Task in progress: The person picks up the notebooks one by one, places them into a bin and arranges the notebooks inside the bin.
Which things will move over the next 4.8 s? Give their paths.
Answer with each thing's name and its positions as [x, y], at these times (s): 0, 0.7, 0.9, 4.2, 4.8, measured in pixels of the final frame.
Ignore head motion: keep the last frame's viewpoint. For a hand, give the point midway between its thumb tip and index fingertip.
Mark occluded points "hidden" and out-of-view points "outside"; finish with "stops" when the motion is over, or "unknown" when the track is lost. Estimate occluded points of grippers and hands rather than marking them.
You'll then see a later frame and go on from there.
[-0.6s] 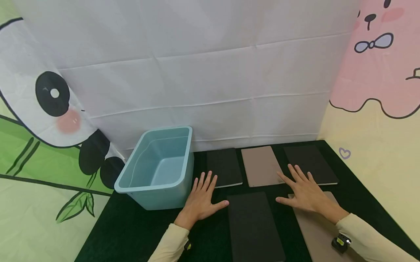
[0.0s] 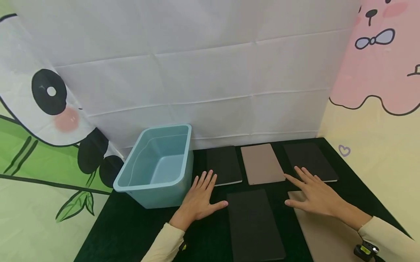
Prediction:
large tan notebook: [322, 229] [322, 229] [322, 229] [278, 176] [222, 156]
left hand: [216, 187] [197, 191] [189, 189] [117, 180] [116, 180]
right hand: [280, 187] [304, 205] [306, 206] [295, 183] [237, 155]

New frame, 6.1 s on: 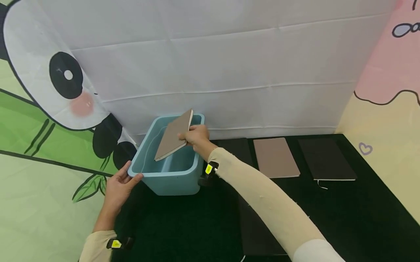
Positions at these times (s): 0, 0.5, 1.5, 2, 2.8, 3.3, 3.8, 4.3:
large tan notebook: [175, 135] [175, 145] [182, 160] stops
right hand: [176, 133] [173, 142] [195, 140] [246, 167] [269, 213] [265, 223] [270, 223] unknown

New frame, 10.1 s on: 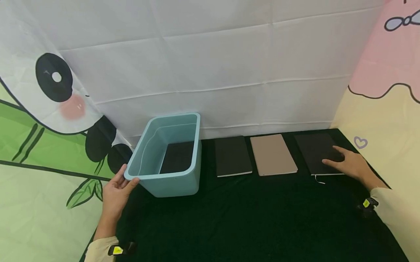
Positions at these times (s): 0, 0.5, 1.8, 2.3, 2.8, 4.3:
black notebook with ribbon: [321, 154] [321, 152] hidden hidden hidden [188, 126]
right hand: [322, 153] [328, 160] unknown

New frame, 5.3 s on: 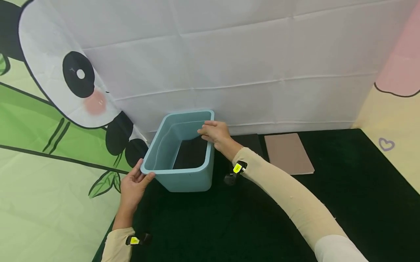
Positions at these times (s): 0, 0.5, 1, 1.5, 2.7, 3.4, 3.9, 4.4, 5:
small tan notebook: [289, 154] [289, 154] [289, 154] [289, 154] [288, 155] [289, 151] [288, 144] [268, 134] [231, 124]
right hand: [196, 127] [230, 125] [272, 143] [291, 160] [293, 161] [294, 153] [296, 147] [278, 138] [242, 125]

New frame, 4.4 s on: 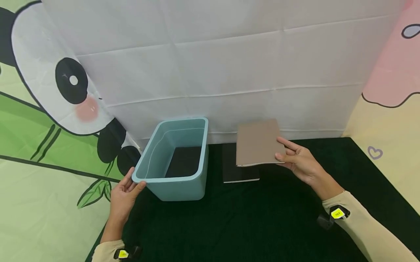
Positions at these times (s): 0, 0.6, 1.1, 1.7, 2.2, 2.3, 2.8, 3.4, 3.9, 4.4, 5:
small tan notebook: [260, 143] [224, 132] [203, 136] [188, 140] [182, 145] [182, 148] [183, 161] stops
right hand: [270, 146] [235, 133] [212, 134] [192, 136] [181, 139] [181, 140] [198, 135] [232, 146] [239, 160] unknown

